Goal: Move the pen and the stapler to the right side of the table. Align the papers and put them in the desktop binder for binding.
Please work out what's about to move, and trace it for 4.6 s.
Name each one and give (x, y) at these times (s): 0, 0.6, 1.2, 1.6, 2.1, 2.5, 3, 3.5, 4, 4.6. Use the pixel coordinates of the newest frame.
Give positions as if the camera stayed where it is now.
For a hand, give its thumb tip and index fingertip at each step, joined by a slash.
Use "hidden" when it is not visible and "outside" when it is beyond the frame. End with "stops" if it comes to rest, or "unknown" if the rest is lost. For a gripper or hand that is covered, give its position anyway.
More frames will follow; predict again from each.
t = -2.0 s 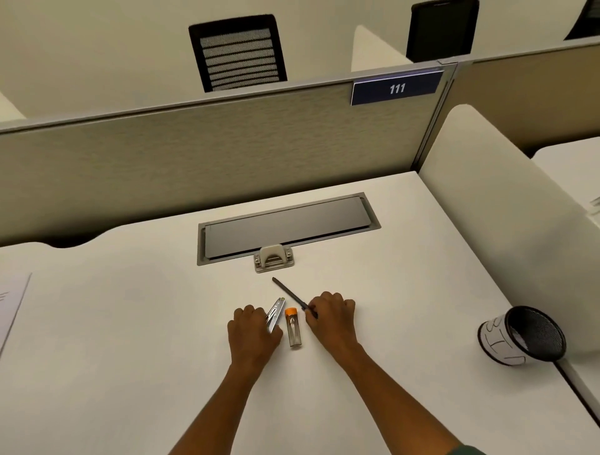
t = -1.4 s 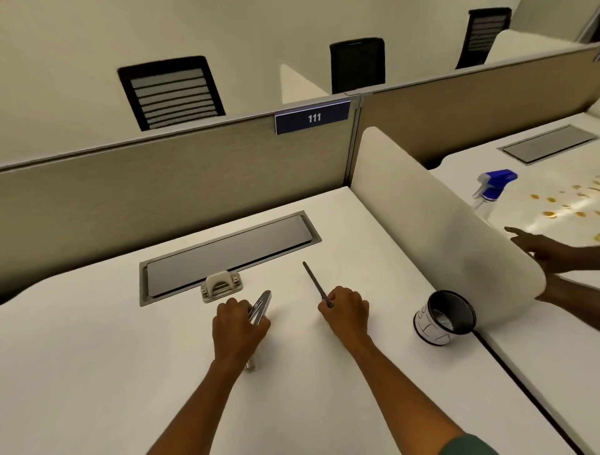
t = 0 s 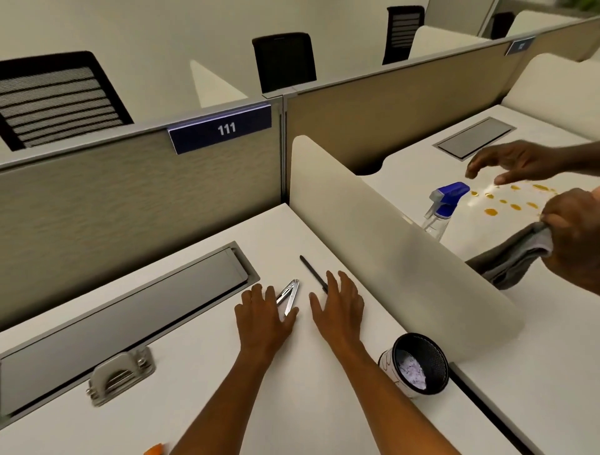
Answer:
small clear tube with orange cap: (154, 450) (154, 450) (154, 450) outside (284, 352) (323, 312) (323, 308) (329, 312) stops
left hand: (295, 307)/(271, 291) (204, 400)/(170, 352) outside outside outside/(170, 405) (255, 396)/(224, 347) (255, 379)/(225, 339) (196, 421)/(151, 378) outside outside
right hand: (314, 293)/(331, 273) (225, 366)/(251, 311) outside/(152, 442) outside (288, 369)/(286, 349) (333, 328)/(329, 313) (322, 328)/(329, 306) (256, 350)/(281, 312) (106, 453)/(144, 366) outside

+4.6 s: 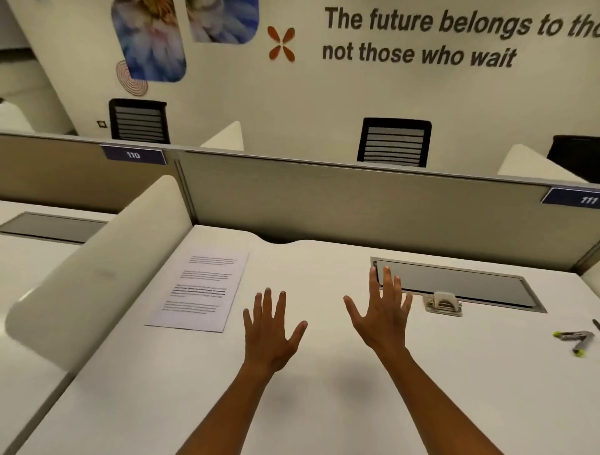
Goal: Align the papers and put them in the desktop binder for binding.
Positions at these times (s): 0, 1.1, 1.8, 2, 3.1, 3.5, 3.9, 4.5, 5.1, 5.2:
stack of printed papers: (200, 285) (212, 292) (216, 293) (217, 294) (231, 296) (267, 285) (331, 289) (446, 332) (469, 375) (469, 385)
left hand: (303, 321)/(280, 291) (182, 307)/(163, 294) (186, 312)/(171, 301) (187, 313)/(173, 301) (184, 308)/(164, 301) (194, 292)/(203, 304) (284, 319)/(288, 326) (417, 379)/(418, 365) (459, 424)/(463, 405) (459, 431)/(464, 411)
right hand: (348, 297)/(376, 270) (210, 310)/(232, 287) (206, 299)/(236, 284) (202, 297)/(236, 285) (241, 308)/(244, 305) (278, 305)/(284, 302) (340, 321)/(344, 317) (461, 384)/(468, 382) (502, 438)/(509, 428) (504, 445)/(511, 434)

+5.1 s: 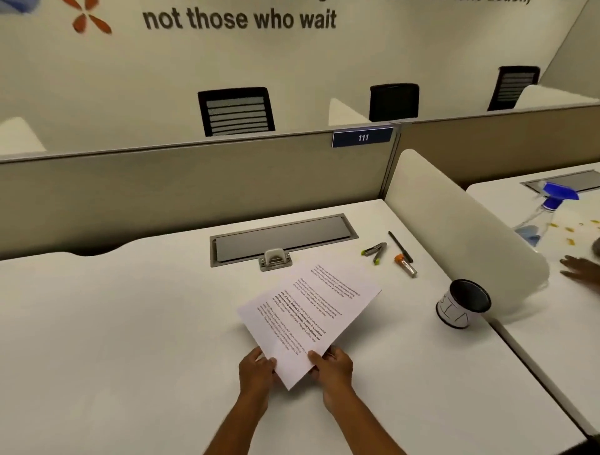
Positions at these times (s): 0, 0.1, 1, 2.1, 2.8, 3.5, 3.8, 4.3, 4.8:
stack of printed papers: (307, 312) (312, 319) (304, 332) (301, 331) (299, 329) (300, 320) (301, 318) (297, 306) (291, 301)
left hand: (273, 363)/(274, 346) (275, 369)/(278, 350) (268, 364)/(247, 346) (253, 390)/(250, 370) (258, 359)/(236, 350) (244, 336)/(237, 325) (245, 331)/(240, 327) (242, 316)/(237, 310) (236, 309)/(230, 305)
right hand: (308, 357)/(315, 347) (311, 362)/(318, 350) (364, 345)/(368, 332) (350, 364)/(358, 335) (358, 334)/(358, 333) (355, 307)/(353, 304) (352, 303)/(352, 300) (347, 297)/(349, 295) (340, 291)/(343, 289)

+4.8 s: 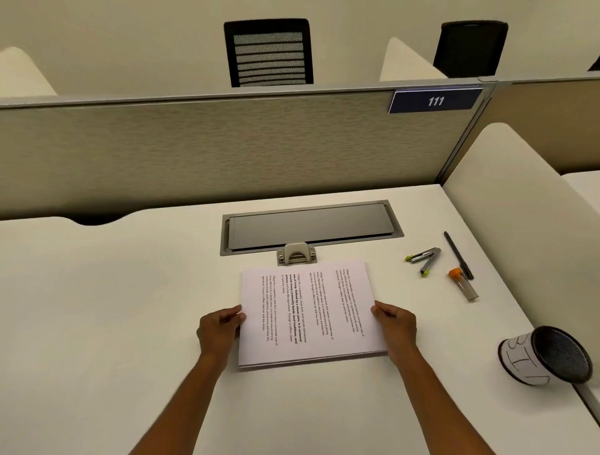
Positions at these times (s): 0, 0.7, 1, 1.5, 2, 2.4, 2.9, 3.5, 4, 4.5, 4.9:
stack of printed papers: (310, 312) (309, 307) (306, 304) (304, 301) (303, 300) stops
left hand: (244, 315)/(238, 308) (243, 310)/(239, 304) (241, 308)/(236, 301) (238, 305)/(234, 298) (237, 305)/(234, 298) (236, 305)/(233, 297) (237, 304)/(233, 298) (236, 299)/(233, 297) (228, 302)/(224, 296) (286, 314)/(268, 284) (304, 321)/(284, 292)
right hand: (373, 308)/(376, 304) (372, 302)/(374, 298) (370, 298)/(372, 294) (367, 293)/(369, 290) (367, 293)/(368, 289) (367, 293)/(367, 290) (367, 294)/(363, 292) (366, 293)/(362, 305) (358, 274)/(364, 268) (303, 227)/(314, 219) (271, 225)/(282, 210)

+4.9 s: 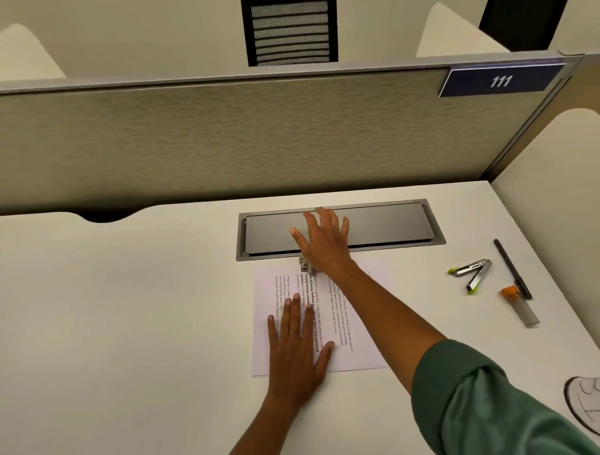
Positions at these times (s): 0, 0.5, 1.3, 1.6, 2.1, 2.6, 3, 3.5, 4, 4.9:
left hand: (331, 342)/(308, 306) (333, 342)/(311, 306) (334, 341)/(311, 307) (334, 341)/(311, 306) (334, 342)/(310, 306) (335, 342)/(310, 307) (335, 342)/(310, 307) (333, 342)/(311, 306) (326, 343)/(311, 311) (276, 283)/(262, 265)
right hand: (294, 229)/(306, 212) (285, 237)/(294, 218) (286, 238)/(292, 215) (288, 235)/(294, 211) (289, 235)/(296, 212) (289, 232)/(296, 206) (287, 233)/(296, 212) (319, 223)/(324, 209) (388, 285)/(398, 270) (367, 267)/(367, 257)

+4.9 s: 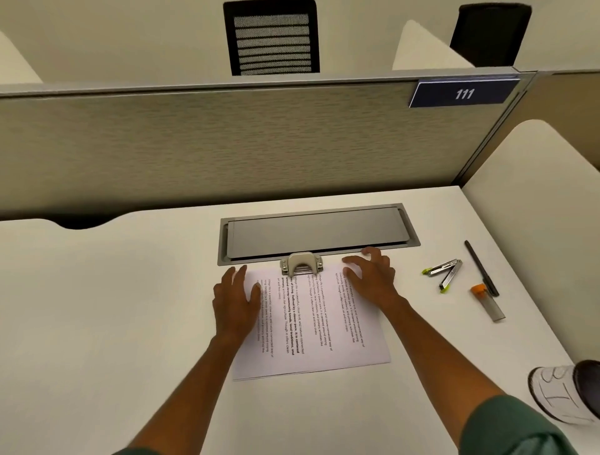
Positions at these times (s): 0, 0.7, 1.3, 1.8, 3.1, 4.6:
stack of printed papers: (308, 319) (310, 320) (309, 321) (309, 322) (303, 321) (305, 370)
left hand: (257, 287)/(242, 269) (263, 276)/(257, 266) (264, 279)/(258, 268) (302, 273)/(293, 249) (301, 261)/(296, 258) (280, 277)/(263, 252)
right hand: (345, 269)/(346, 260) (343, 269)/(344, 262) (342, 269)/(343, 264) (342, 270)/(344, 265) (343, 272)/(344, 270) (339, 298)/(336, 300)

